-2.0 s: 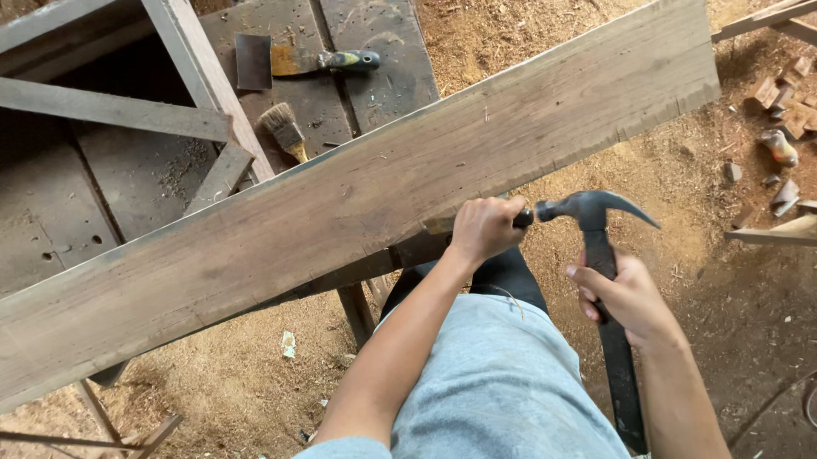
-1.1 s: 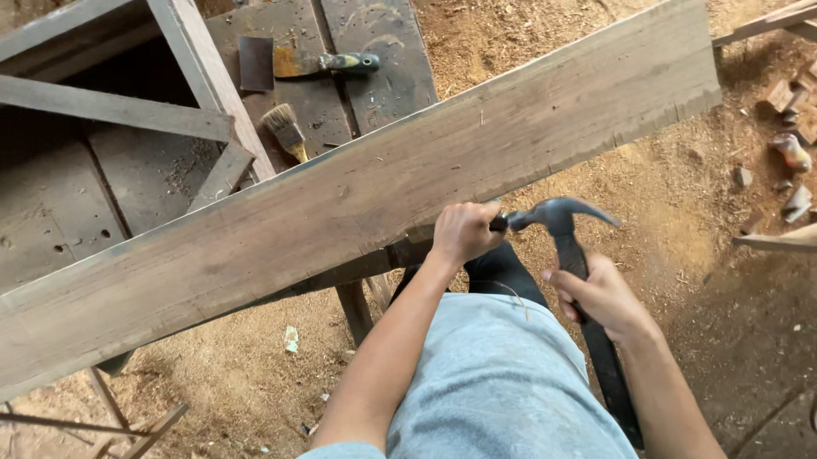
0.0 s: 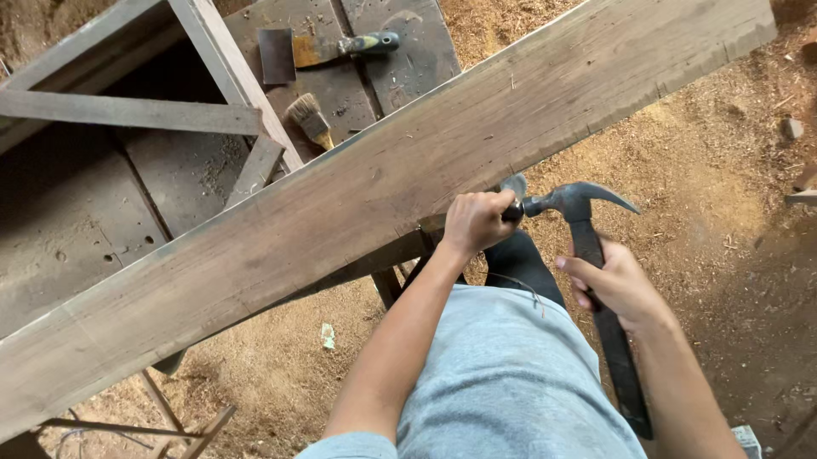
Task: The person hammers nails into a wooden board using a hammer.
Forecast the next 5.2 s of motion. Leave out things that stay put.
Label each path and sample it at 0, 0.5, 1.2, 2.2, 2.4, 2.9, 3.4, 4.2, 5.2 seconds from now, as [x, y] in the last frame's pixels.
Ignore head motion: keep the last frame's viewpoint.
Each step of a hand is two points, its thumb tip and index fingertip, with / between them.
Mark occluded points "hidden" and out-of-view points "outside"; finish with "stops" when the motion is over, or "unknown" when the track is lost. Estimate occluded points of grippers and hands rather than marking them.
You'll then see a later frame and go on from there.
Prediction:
claw hammer with black handle: [592, 270] [606, 261] [593, 258] [632, 258] [661, 246] [656, 231] [599, 253] [595, 257] [596, 262]
wood chisel with dark handle: [509, 213] [505, 207] [494, 201] [492, 192] [492, 192] [490, 190] [496, 195] [496, 192] [494, 205]
left hand: [512, 209]/[504, 209] [508, 209]/[498, 208] [500, 198]/[488, 195] [505, 195]/[492, 188] [507, 193]/[492, 192] [502, 195]/[490, 189] [500, 199]/[486, 196] [500, 193]/[487, 191] [498, 205]/[485, 202]
right hand: [560, 264]/[575, 261] [567, 255]/[581, 254] [555, 253]/[571, 249] [616, 268]/[595, 231] [638, 260]/[617, 220] [629, 236]/[634, 236] [566, 258]/[579, 247] [562, 262]/[571, 245] [559, 266]/[569, 253]

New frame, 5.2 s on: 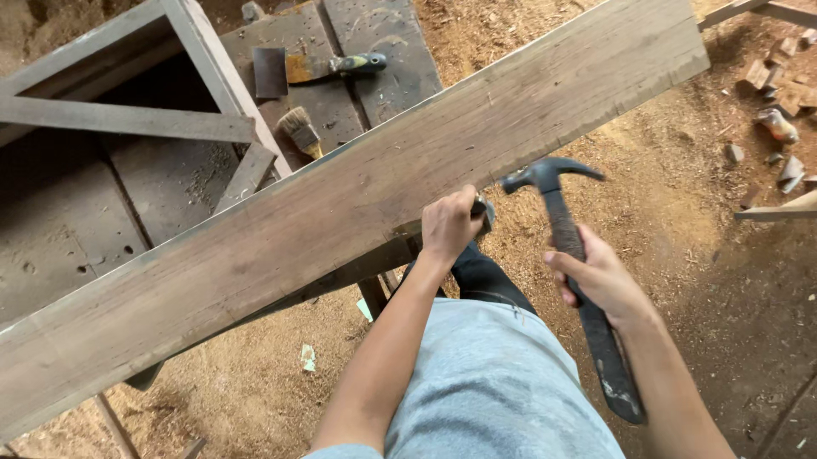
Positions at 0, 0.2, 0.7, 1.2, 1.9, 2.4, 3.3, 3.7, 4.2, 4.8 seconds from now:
claw hammer with black handle: [571, 252] [592, 259] [603, 270] [681, 209] [590, 193] [572, 225] [559, 244] [557, 244] [563, 235] [566, 215]
wood chisel with dark handle: [476, 208] [472, 217] [480, 223] [476, 208] [470, 199] [474, 197] [473, 199] [479, 209] [472, 198] [468, 190]
left hand: [480, 208]/[468, 205] [482, 214]/[472, 215] [484, 227]/[479, 223] [480, 206]/[477, 209] [480, 194]/[471, 192] [481, 191]/[468, 194] [475, 198]/[466, 197] [489, 211]/[477, 212] [475, 197]/[468, 197] [469, 187]/[460, 188]
right hand: [539, 257]/[547, 246] [565, 265]/[574, 253] [573, 277]/[582, 262] [656, 222]/[664, 213] [582, 210]/[575, 196] [550, 236]/[552, 217] [536, 254]/[540, 239] [537, 257]/[539, 243] [547, 252]/[548, 236] [537, 226]/[546, 210]

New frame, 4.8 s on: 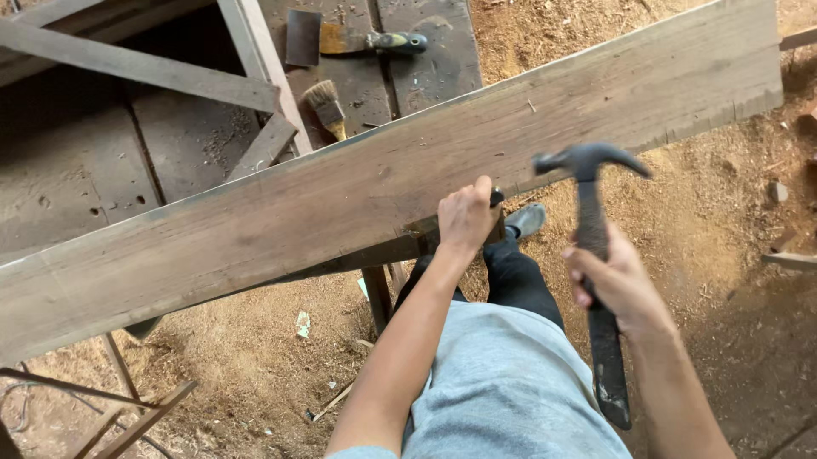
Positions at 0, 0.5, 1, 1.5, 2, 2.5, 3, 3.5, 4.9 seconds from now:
claw hammer with black handle: [594, 249] [571, 257] [558, 273] [598, 288] [623, 278] [578, 271] [577, 250] [566, 267] [554, 290]
wood chisel with dark handle: [493, 198] [494, 197] [483, 230] [489, 273] [552, 143] [371, 221] [453, 223] [473, 223] [475, 225]
left hand: [494, 195]/[484, 195] [495, 196]/[484, 197] [497, 226]/[483, 229] [484, 280]/[488, 271] [572, 141]/[558, 146] [396, 208]/[393, 224] [464, 207]/[452, 222] [485, 215]/[470, 218] [481, 220]/[469, 223]
right hand: [560, 255]/[572, 239] [543, 265]/[554, 252] [534, 286]/[540, 267] [571, 293]/[582, 277] [592, 291]/[600, 275] [553, 287]/[559, 269] [549, 274]/[557, 250] [542, 289]/[552, 270] [530, 305]/[542, 290]

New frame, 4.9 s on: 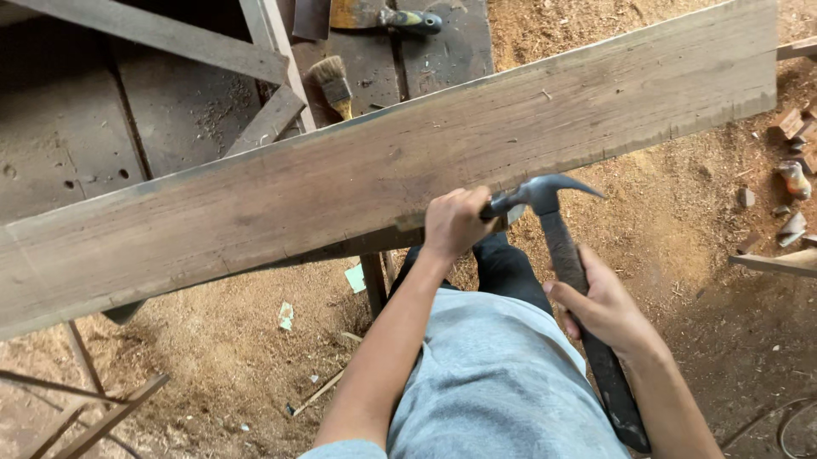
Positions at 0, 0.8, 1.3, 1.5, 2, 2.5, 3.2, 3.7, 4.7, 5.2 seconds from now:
claw hammer with black handle: [571, 274] [615, 304] [791, 265] outside outside outside outside outside outside outside
wood chisel with dark handle: [488, 210] [512, 198] [659, 170] [752, 138] [797, 81] outside outside outside outside outside
left hand: [494, 206]/[481, 207] [535, 194]/[507, 198] [689, 166]/[657, 173] [792, 130]/[750, 144] outside/[793, 88] outside outside outside outside outside
right hand: [546, 289]/[558, 274] [590, 321]/[598, 306] [778, 263]/[758, 264] outside outside outside outside outside outside outside

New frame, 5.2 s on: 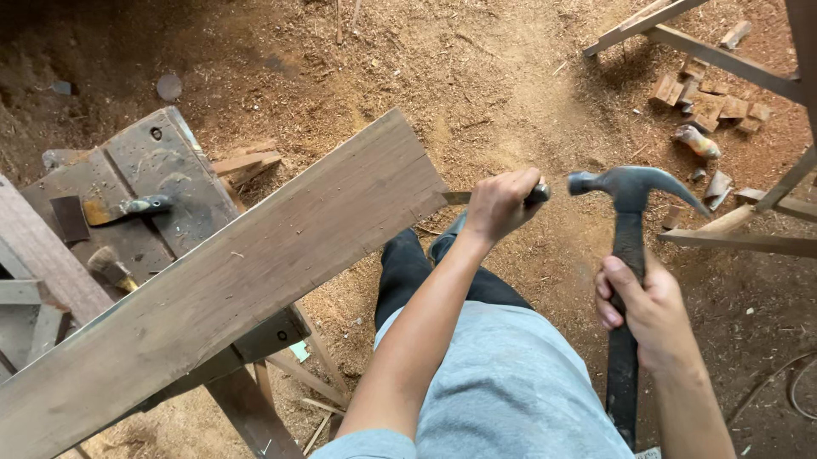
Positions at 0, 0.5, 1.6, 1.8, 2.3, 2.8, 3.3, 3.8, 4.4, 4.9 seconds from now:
claw hammer with black handle: [627, 268] [621, 259] [624, 237] [630, 244] [611, 237] [629, 227] [607, 233] [614, 226] [618, 224] [601, 230]
wood chisel with dark handle: [535, 194] [540, 186] [531, 176] [527, 176] [534, 171] [530, 169] [530, 172] [529, 166] stops
left hand: [545, 188]/[534, 189] [547, 180]/[542, 172] [538, 171]/[530, 167] [538, 162]/[527, 165] [542, 170]/[534, 165] [537, 166]/[527, 163] [537, 168]/[529, 163] [531, 164]/[521, 164] stops
right hand: [605, 262]/[603, 267] [602, 246]/[605, 259] [609, 220]/[610, 230] [610, 217]/[614, 229] [598, 221]/[602, 228] [607, 211]/[609, 223] [590, 218]/[594, 224] [592, 212]/[598, 219] [597, 206]/[603, 214] [583, 215]/[590, 222]

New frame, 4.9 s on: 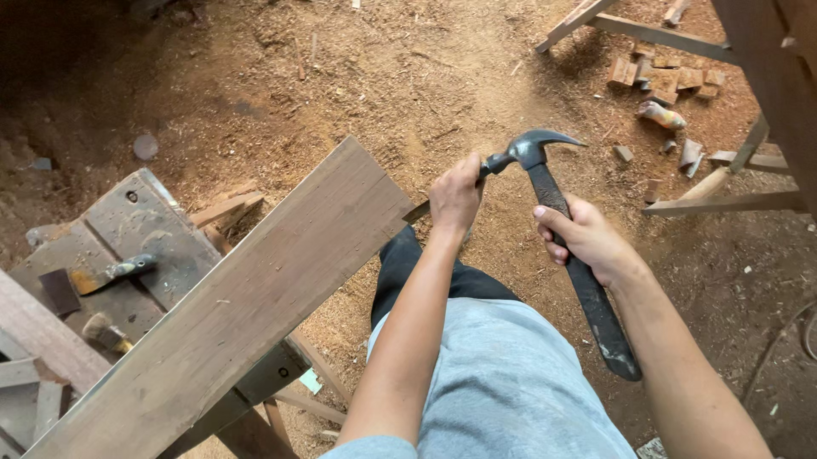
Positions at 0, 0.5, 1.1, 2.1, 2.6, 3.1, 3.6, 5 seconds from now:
claw hammer with black handle: [558, 222] [574, 214] [569, 222] [576, 225] [557, 240] [556, 240] [545, 248] [551, 274]
wood chisel with dark handle: [481, 170] [479, 173] [475, 175] [473, 182] [470, 186] [466, 187] [450, 195] [453, 211]
left hand: [483, 168]/[475, 170] [480, 168]/[472, 169] [480, 174]/[469, 175] [480, 180]/[469, 178] [478, 186]/[469, 179] [472, 187]/[461, 184] [461, 190]/[450, 191] [464, 214]/[455, 208]
right hand: [538, 210]/[546, 216] [550, 197]/[554, 203] [543, 213]/[550, 221] [553, 209]/[558, 217] [536, 226]/[545, 232] [532, 227]/[540, 235] [523, 234]/[531, 241] [528, 258]/[535, 271]

